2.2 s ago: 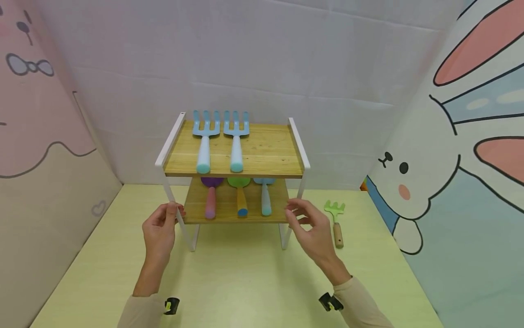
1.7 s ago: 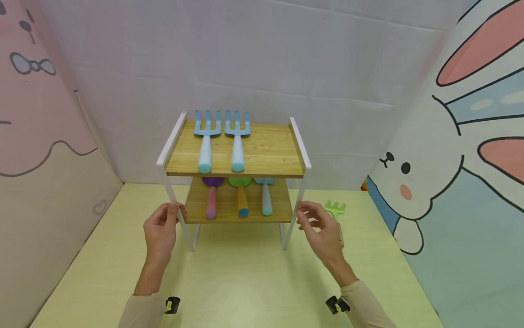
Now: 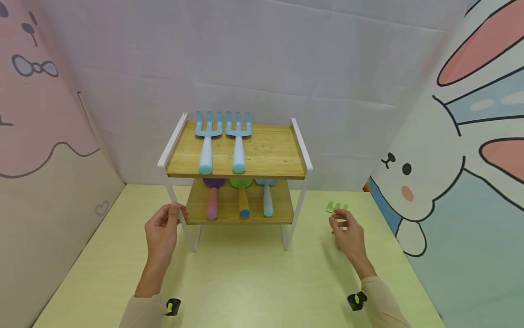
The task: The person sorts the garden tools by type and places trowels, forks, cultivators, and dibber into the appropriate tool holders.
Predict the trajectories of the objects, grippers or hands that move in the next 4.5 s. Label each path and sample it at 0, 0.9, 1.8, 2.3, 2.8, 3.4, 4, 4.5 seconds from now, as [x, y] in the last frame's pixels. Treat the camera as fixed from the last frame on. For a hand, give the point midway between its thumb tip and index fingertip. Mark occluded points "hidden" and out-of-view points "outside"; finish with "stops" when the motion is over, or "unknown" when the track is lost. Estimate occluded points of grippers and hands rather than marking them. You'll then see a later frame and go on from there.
right hand: [330, 215] [339, 223] [339, 232] stops

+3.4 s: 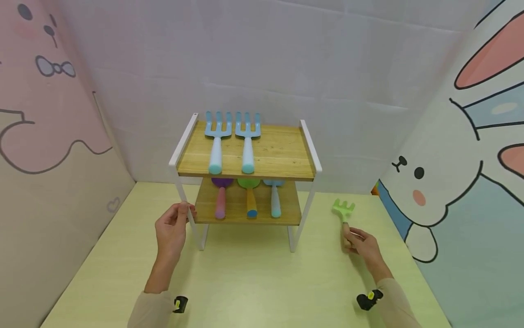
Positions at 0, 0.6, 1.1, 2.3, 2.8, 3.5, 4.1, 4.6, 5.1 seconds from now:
green hand rake with wooden handle: [345, 222] [344, 223] [345, 225] [339, 230] [337, 232] [333, 233] [327, 232] [315, 230] [305, 223]
right hand: [346, 231] [345, 232] [346, 234] [338, 241] [336, 243] [332, 243] [326, 244] [316, 242] [307, 236]

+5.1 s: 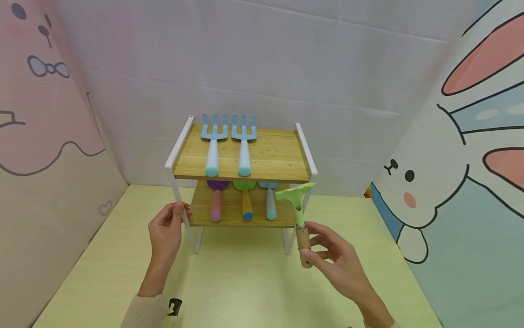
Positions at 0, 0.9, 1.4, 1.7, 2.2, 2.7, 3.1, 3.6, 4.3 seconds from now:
green hand rake with wooden handle: [300, 224] [292, 203] [292, 193] [290, 184] [287, 176] [285, 166] [283, 160] [278, 156] [274, 153]
right hand: [302, 238] [293, 219] [293, 209] [292, 199] [289, 190] [285, 178] [282, 171] [277, 167] [275, 160]

